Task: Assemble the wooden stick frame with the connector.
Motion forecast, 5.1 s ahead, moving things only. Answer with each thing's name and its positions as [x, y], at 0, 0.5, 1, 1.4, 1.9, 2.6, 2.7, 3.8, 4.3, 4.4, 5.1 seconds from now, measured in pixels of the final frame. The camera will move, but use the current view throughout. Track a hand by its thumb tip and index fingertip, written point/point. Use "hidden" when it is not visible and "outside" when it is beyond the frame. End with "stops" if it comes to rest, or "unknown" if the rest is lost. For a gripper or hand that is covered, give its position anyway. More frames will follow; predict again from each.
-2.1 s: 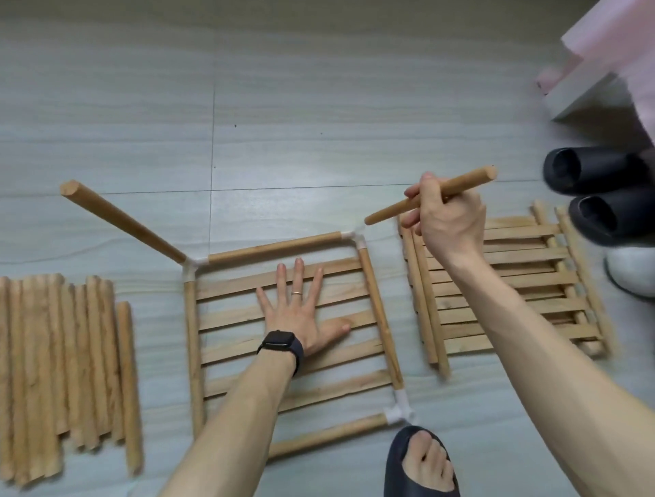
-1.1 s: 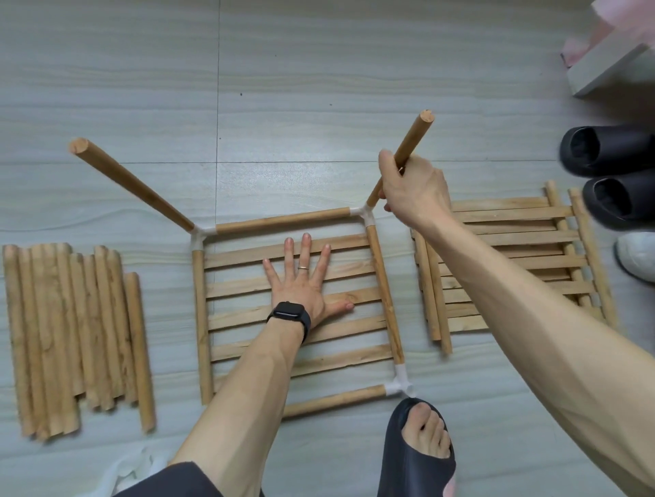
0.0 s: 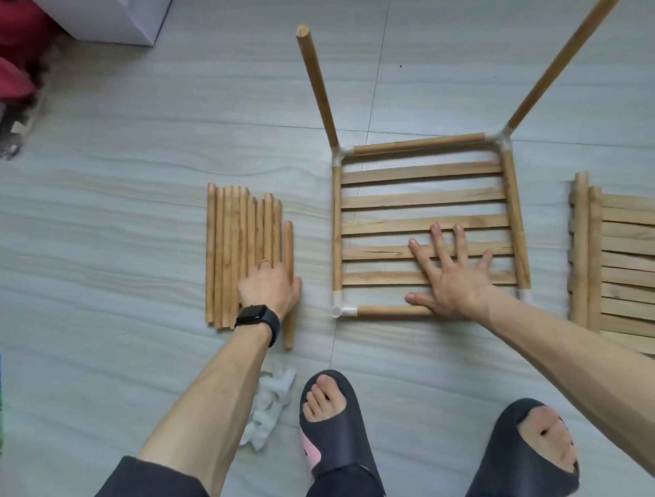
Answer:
round wooden stick: [289, 284] [327, 233] [525, 248] outside outside outside outside [592, 267] stops
round wooden stick: [277, 246] [277, 246] [277, 246] [277, 246] [277, 246] [277, 246] [277, 246] [277, 246] [276, 253] [281, 260] [385, 197]
left hand: [295, 275]/[277, 278] [329, 208]/[327, 237] [496, 226]/[495, 261] [503, 324]/[487, 260] [507, 314]/[486, 259] [508, 315]/[487, 260] [507, 316]/[487, 260] [332, 253]/[317, 237] [279, 265]/[271, 262] [288, 261]/[283, 270] [340, 250]/[361, 224]
right hand: [403, 294]/[415, 241] [404, 294]/[413, 239] [532, 242]/[513, 232] outside/[648, 248] outside outside/[653, 324] outside/[633, 327] [431, 317]/[443, 304] [399, 273]/[393, 238] [400, 275]/[391, 239] [424, 174]/[414, 183]

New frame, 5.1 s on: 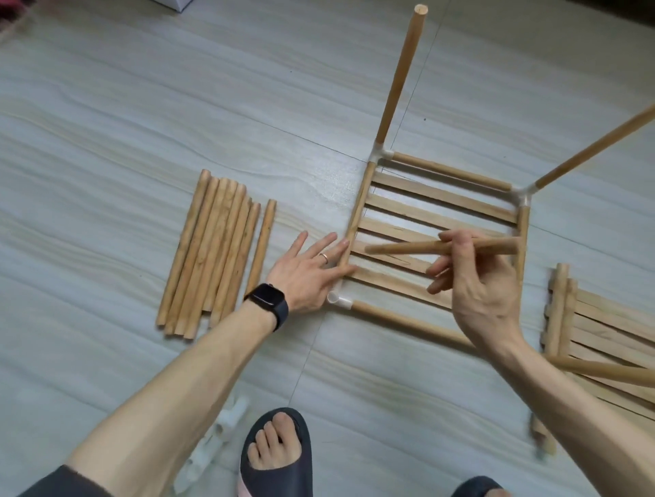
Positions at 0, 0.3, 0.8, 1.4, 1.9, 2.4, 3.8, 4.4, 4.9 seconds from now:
round wooden stick: [443, 247] [435, 303] [398, 352] [396, 371] [379, 335] [382, 328] [347, 309] [351, 309] [353, 300]
left hand: [332, 279]/[360, 258] [352, 307]/[366, 284] [357, 311]/[370, 291] [356, 311]/[369, 290] [356, 316]/[369, 292] [486, 254]/[461, 249] [399, 248]/[393, 235] [413, 244]/[410, 231] [291, 240]/[284, 224]
right hand: [463, 231]/[441, 235] [454, 281]/[428, 294] [396, 344]/[394, 344] [391, 361]/[392, 356] [366, 330]/[367, 324] [373, 341]/[389, 304] [391, 337]/[391, 299] [410, 354]/[388, 303] [388, 351]/[390, 313]

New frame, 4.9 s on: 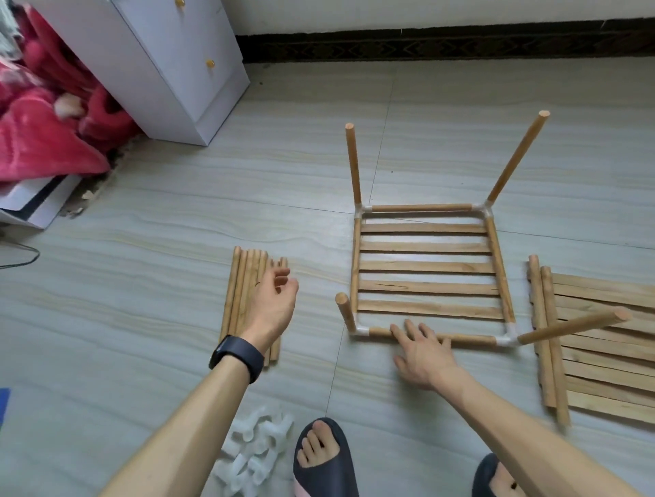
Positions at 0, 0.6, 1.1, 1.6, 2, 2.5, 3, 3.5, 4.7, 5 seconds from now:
white plastic connector: hidden hidden hidden [266, 375] [314, 266] [358, 174] [362, 246] [363, 257] [358, 285] [356, 294]
left hand: [294, 275]/[290, 267] [272, 353]/[252, 353] [296, 403]/[265, 390] [267, 353]/[249, 360] [297, 241]/[308, 294] [333, 152]/[342, 235] [336, 195]/[338, 259] [335, 237]/[339, 268] [344, 284]/[351, 249] [348, 286]/[353, 250]
right hand: [395, 354]/[393, 324] [365, 381]/[364, 338] [365, 389]/[367, 346] [367, 379]/[369, 346] [351, 306]/[352, 300] [339, 211]/[354, 144] [386, 225]/[380, 221] [352, 264]/[349, 264] [373, 316]/[366, 301] [336, 318]/[350, 330]

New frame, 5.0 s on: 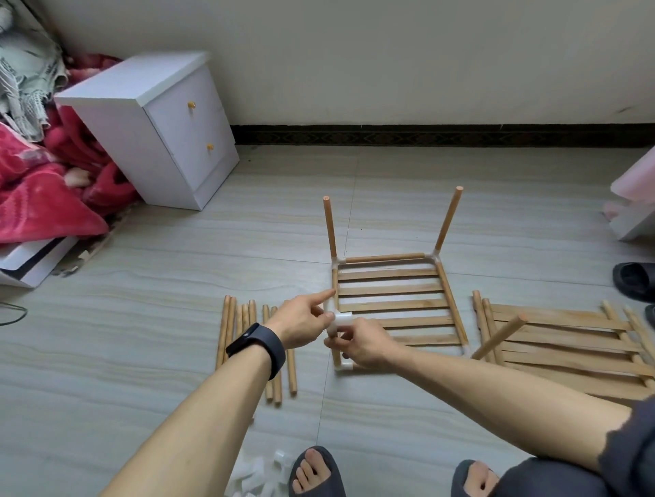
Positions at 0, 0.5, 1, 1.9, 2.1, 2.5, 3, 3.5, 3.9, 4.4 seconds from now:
round wooden stick: [499, 337] [499, 337] [499, 337] [499, 337] [499, 337] [499, 337] [499, 337] [499, 337] [499, 337] [483, 378]
round wooden stick: [336, 349] [337, 351] [338, 346] [333, 344] [331, 346] [311, 371] [322, 385] [322, 385] hidden hidden
white plastic connector: [339, 321] [340, 321] [342, 319] [305, 343] stops
white plastic connector: hidden hidden hidden [279, 451] [287, 451] [276, 319] [423, 274] [510, 335] [508, 329] [499, 344]
left hand: [334, 308]/[336, 283] [345, 318]/[341, 300] [347, 315]/[344, 294] [272, 467]/[284, 435] [290, 453]/[289, 440] [280, 315]/[276, 314] [420, 269]/[419, 270] [531, 322]/[524, 299] [513, 327]/[502, 327] [508, 342]/[500, 341]
right hand: [325, 339]/[336, 349] [329, 342]/[336, 347] [333, 339]/[344, 346] [321, 335]/[325, 344] [319, 334]/[323, 344] [297, 375]/[306, 379] [421, 288]/[427, 253] [529, 335]/[524, 321] [543, 333]/[524, 328] [503, 360]/[486, 352]

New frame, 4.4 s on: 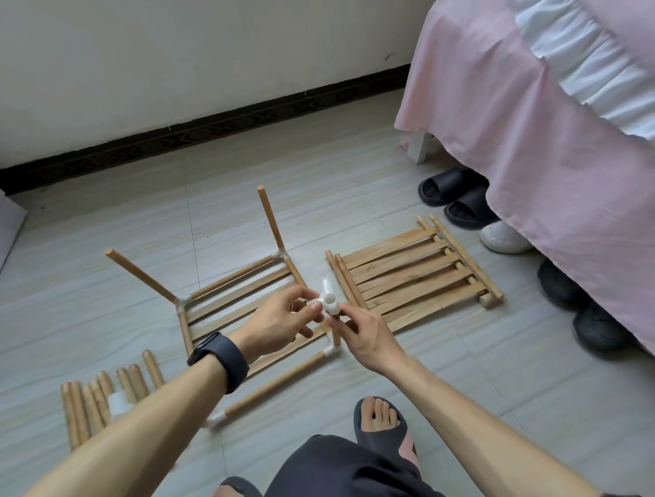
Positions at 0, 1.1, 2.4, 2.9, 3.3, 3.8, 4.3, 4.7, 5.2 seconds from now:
slatted wooden frame: [251, 323] [251, 323] [227, 325] [222, 314] [220, 314] [207, 309] [247, 296] [252, 305] [255, 314]
round wooden stick: [271, 218] [271, 218] [271, 218] [271, 218] [271, 218] [271, 218] [174, 354] [189, 376] [205, 375]
round wooden stick: [336, 331] [338, 333] [311, 255] [128, 254] stops
round wooden stick: hidden hidden [225, 397] [274, 338] [301, 255] [256, 215] stops
white plastic connector: [119, 404] [119, 404] [179, 386] [235, 310] [185, 187] stops
white plastic connector: [327, 299] [334, 310] [89, 229] stops
left hand: [321, 298]/[321, 299] [332, 313]/[319, 320] [179, 356]/[193, 376] [91, 349]/[107, 341] [185, 365]/[183, 353] [121, 336]/[94, 316] [142, 339]/[149, 332] [154, 372]/[158, 366] [161, 382]/[154, 363]
right hand: [328, 314]/[325, 310] [334, 318]/[332, 320] [292, 269]/[309, 251] [262, 297]/[264, 300] [301, 213]/[326, 222] [252, 301]/[258, 288] [324, 264]/[317, 278] [336, 279]/[334, 289] [313, 317]/[335, 303]

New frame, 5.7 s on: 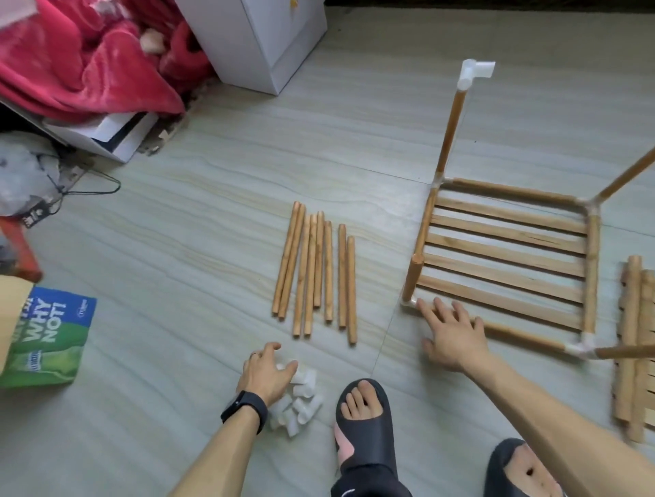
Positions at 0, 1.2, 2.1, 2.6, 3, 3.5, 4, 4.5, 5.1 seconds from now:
white plastic connector: hidden [466, 130] [490, 209] [476, 218] [438, 256] [423, 268] [436, 266] [426, 288] [432, 287]
left hand: [294, 360]/[279, 345] [439, 131]/[456, 174] [495, 185]/[457, 195] [456, 202]/[459, 180] [424, 233]/[427, 225] [423, 242]/[417, 228] [434, 260]/[430, 256] [431, 285]/[427, 283] [434, 287]/[422, 277]
right hand: [422, 334]/[422, 295] [491, 189]/[489, 126] [515, 216]/[507, 197] [492, 235]/[472, 230] [435, 283]/[441, 269] [436, 259]/[435, 247] [447, 272]/[452, 262] [434, 294]/[435, 290] [433, 295]/[424, 303]

